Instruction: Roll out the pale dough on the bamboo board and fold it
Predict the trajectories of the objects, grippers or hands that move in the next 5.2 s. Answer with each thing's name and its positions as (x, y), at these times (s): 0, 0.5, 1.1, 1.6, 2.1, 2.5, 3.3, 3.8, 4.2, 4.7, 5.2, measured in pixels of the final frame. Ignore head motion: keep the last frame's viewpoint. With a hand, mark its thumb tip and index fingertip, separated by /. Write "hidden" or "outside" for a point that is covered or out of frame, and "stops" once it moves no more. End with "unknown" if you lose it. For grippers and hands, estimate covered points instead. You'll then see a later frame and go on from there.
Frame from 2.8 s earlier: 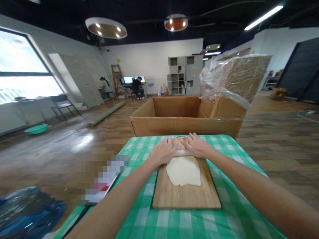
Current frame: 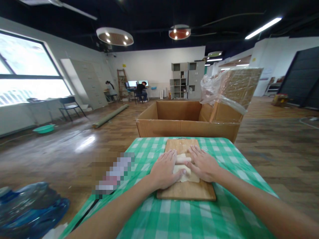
wooden rolling pin: (183, 161) (182, 152) (182, 160) (184, 165) (180, 155) (181, 156) (184, 167) (181, 154) (182, 157) (183, 170) (181, 160)
left hand: (185, 171)/(179, 153) (182, 147)/(177, 143) (184, 166)/(178, 153) (176, 164)/(174, 159) (174, 148)/(176, 143) (175, 150)/(175, 146) (181, 171)/(173, 156) (176, 148)/(175, 142) (176, 152)/(176, 147) (182, 181)/(173, 162) (178, 158)/(170, 149)
right hand: (186, 163)/(188, 150) (187, 149)/(182, 145) (185, 160)/(188, 149) (188, 179)/(190, 158) (187, 151)/(182, 147) (186, 151)/(184, 148) (192, 184)/(192, 159) (186, 149)/(181, 145) (186, 153)/(185, 147) (193, 193)/(192, 163) (188, 158)/(185, 152)

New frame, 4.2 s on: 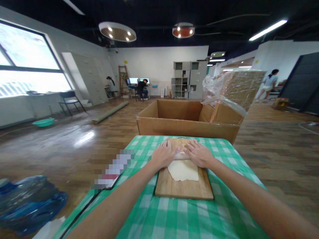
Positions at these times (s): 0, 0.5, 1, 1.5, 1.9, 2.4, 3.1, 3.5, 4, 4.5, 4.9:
wooden rolling pin: (181, 156) (182, 169) (181, 160) (180, 153) (182, 160) (182, 174) (182, 157) (180, 153) (182, 164) (183, 171) (180, 156)
left hand: (176, 151)/(175, 146) (181, 180)/(172, 161) (177, 157)/(170, 148) (176, 147)/(172, 140) (179, 158)/(171, 148) (179, 201)/(171, 169) (177, 153)/(172, 146) (176, 147)/(175, 143) (178, 171)/(172, 156) (176, 181)/(171, 163) (176, 150)/(173, 143)
right hand: (186, 152)/(184, 147) (191, 192)/(191, 163) (187, 157)/(184, 152) (185, 148)/(181, 146) (186, 162)/(189, 152) (193, 217)/(193, 175) (188, 154)/(184, 151) (186, 152)/(184, 145) (189, 174)/(191, 157) (196, 197)/(195, 166) (186, 153)/(183, 149)

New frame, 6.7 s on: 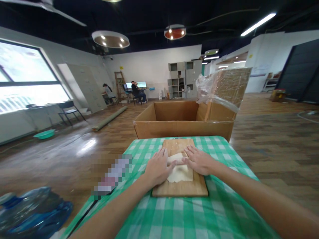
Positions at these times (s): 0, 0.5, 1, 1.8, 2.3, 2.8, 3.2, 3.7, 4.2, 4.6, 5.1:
wooden rolling pin: (177, 161) (177, 153) (178, 158) (179, 166) (176, 153) (178, 158) (179, 170) (180, 177) (182, 180) (180, 179) (180, 184)
left hand: (176, 162)/(169, 151) (173, 148)/(172, 143) (175, 155)/(169, 148) (177, 175)/(170, 159) (174, 149)/(171, 142) unknown
right hand: (184, 160)/(183, 152) (181, 146)/(179, 143) (182, 154)/(183, 147) (186, 174)/(187, 157) (182, 148)/(179, 145) (182, 154)/(183, 147) (187, 184)/(188, 162) (197, 214)/(193, 175) (196, 215)/(191, 179) (186, 174)/(183, 164) (187, 184)/(186, 164)

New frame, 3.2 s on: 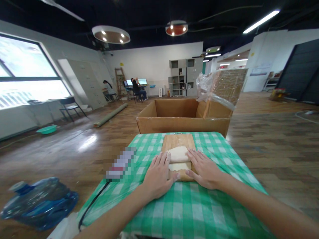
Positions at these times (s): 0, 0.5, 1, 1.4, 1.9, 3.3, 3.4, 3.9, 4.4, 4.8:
wooden rolling pin: (179, 159) (180, 164) (182, 167) (180, 167) (180, 171) (180, 169) (179, 167) (180, 157) (179, 165) (179, 165)
left hand: (178, 172)/(171, 154) (176, 184)/(172, 163) (177, 174)/(176, 157) (177, 175)/(177, 158) (180, 186)/(177, 162) (180, 180)/(175, 160) (180, 173)/(175, 157) (177, 150)/(176, 148) (179, 167)/(175, 154) (179, 164)/(175, 153)
right hand: (186, 170)/(187, 153) (194, 193)/(191, 163) (193, 193)/(190, 166) (185, 163)/(182, 155) (186, 171)/(185, 155) (185, 171)/(185, 156) (185, 166)/(184, 155) (183, 146)/(183, 143) (184, 164)/(184, 153) (183, 160)/(183, 151)

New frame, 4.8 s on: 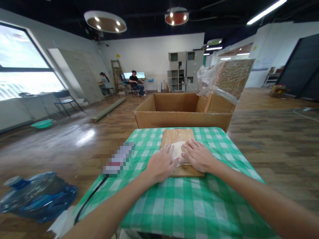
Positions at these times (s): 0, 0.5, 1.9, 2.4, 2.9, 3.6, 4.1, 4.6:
wooden rolling pin: (179, 160) (179, 151) (178, 143) (176, 139) (177, 141) (177, 154) (174, 143) (174, 142)
left hand: (179, 159)/(175, 148) (177, 142)/(175, 136) (176, 135)/(175, 130) (173, 131)/(174, 128) (173, 135)/(173, 131) (175, 160)/(170, 148) unknown
right hand: (183, 155)/(183, 146) (181, 138)/(182, 136) (178, 132)/(182, 132) unknown

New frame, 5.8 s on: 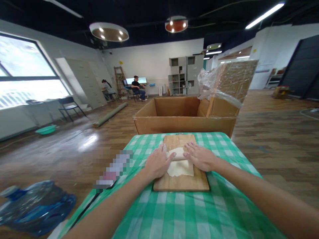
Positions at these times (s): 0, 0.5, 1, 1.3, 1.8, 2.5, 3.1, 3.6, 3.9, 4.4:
wooden rolling pin: (179, 156) (176, 149) (179, 159) (180, 166) (181, 173) (182, 176) (182, 181) (178, 180) (187, 146) (178, 140)
left hand: (173, 154)/(168, 147) (168, 144)/(171, 139) (176, 161)/(169, 149) (178, 181)/(171, 160) (179, 194)/(171, 169) (181, 206)/(173, 170) (175, 213)/(172, 177) (163, 167)/(167, 158) (157, 139)/(160, 140) (177, 163)/(169, 148)
right hand: (185, 155)/(184, 147) (180, 141)/(182, 137) (186, 163)/(188, 149) (191, 187)/(191, 160) (197, 209)/(195, 172) (196, 197)/(193, 168) (198, 206)/(193, 174) (198, 185)/(197, 186) (202, 156)/(203, 157) (185, 150)/(189, 150)

